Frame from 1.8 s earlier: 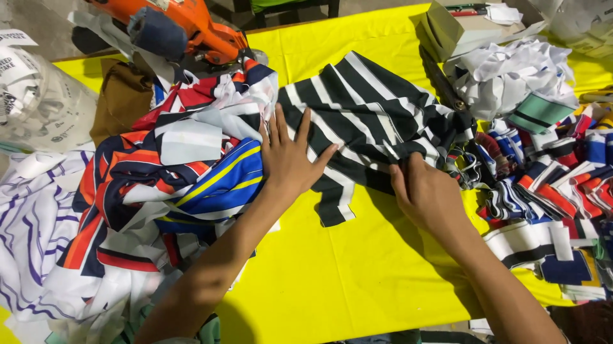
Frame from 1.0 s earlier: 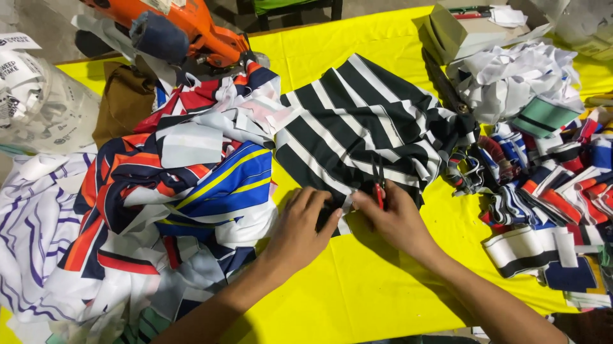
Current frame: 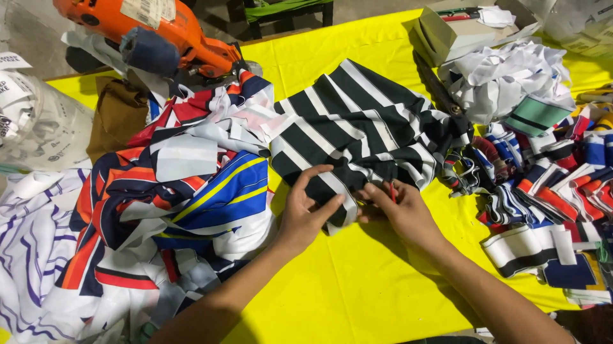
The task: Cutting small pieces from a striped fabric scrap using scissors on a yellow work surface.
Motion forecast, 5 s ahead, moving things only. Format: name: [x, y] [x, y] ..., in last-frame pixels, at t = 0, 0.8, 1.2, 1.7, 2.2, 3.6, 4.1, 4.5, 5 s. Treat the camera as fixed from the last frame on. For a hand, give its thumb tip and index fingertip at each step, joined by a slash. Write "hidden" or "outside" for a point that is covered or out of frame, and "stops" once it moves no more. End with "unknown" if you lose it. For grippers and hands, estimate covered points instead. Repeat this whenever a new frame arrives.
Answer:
small red-handled thread snips: [392, 187] [406, 181] [400, 186] [397, 193] [382, 227] [388, 199] [411, 179] [368, 202] [360, 211]
left hand: [344, 201]/[332, 167] [351, 192]/[352, 168] [341, 193]/[321, 163] [338, 192]/[332, 167] [336, 183]/[318, 159] [338, 185]/[315, 147] [342, 188]/[316, 145] [335, 181]/[306, 142] [338, 191]/[306, 143]
right hand: [360, 185]/[369, 200] [368, 186]/[391, 187] [367, 203]/[383, 190] [366, 208]/[391, 203] [362, 245]/[382, 249] [365, 207]/[377, 220] [376, 174]/[398, 192] [375, 198]/[364, 222] [369, 212]/[352, 225]

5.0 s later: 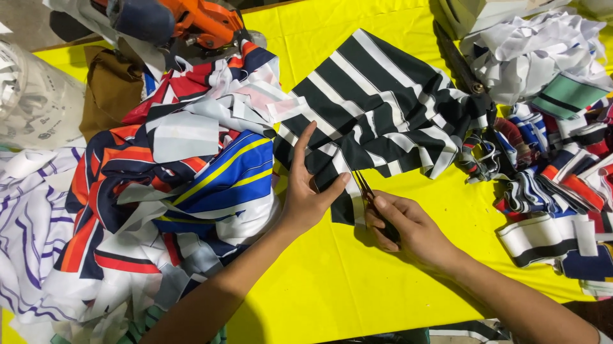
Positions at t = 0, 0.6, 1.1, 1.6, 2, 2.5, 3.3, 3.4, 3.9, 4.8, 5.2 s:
left hand: [348, 176]/[314, 124] [355, 184]/[324, 124] [357, 188]/[332, 129] [355, 187]/[330, 129] [355, 188]/[329, 129] [357, 190]/[329, 129] [359, 192]/[331, 128] [359, 192]/[332, 128] [358, 192]/[331, 127] [363, 197]/[335, 130] [364, 198]/[336, 130]
right hand: [380, 199]/[361, 212] [377, 200]/[356, 189] [378, 201]/[356, 190] [376, 199]/[354, 196] [376, 199]/[354, 206] [375, 198]/[361, 214] [376, 199]/[361, 212] [376, 199]/[360, 212] [376, 199]/[358, 210] [378, 198]/[359, 206] [374, 198]/[362, 217]

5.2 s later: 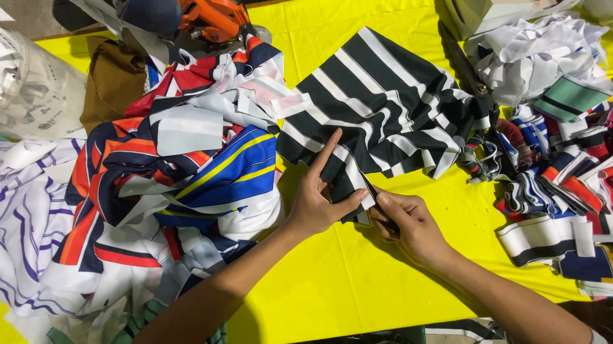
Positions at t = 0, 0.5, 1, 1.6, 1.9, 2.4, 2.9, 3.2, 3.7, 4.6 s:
left hand: [368, 196]/[341, 128] [371, 200]/[347, 129] [373, 203]/[350, 131] [374, 205]/[350, 131] [374, 206]/[350, 132] [374, 208]/[350, 132] [374, 208]/[350, 133] [376, 209]/[351, 134] [376, 212]/[352, 135] [379, 217]/[356, 138]
right hand: [377, 196]/[364, 215] [379, 196]/[369, 217] [380, 194]/[372, 218] [381, 192]/[379, 222] stops

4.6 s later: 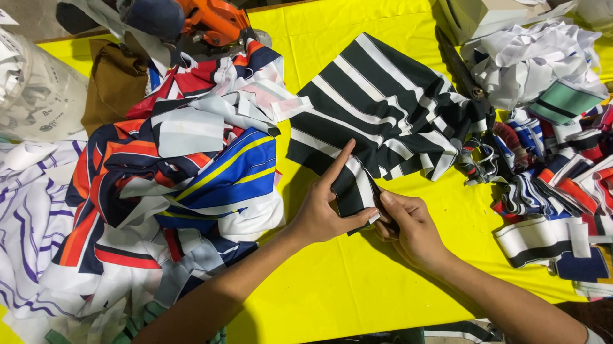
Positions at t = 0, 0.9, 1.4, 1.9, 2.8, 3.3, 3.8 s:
small red-handled thread snips: [379, 195] [379, 194] [379, 193] [381, 193] [381, 193] [381, 190] [406, 174]
right hand: [382, 194]/[377, 222] [383, 192]/[375, 221] [382, 192]/[376, 219] [384, 192]/[380, 222] [384, 191]/[387, 223] [385, 190]/[386, 221] [414, 167]/[383, 173]

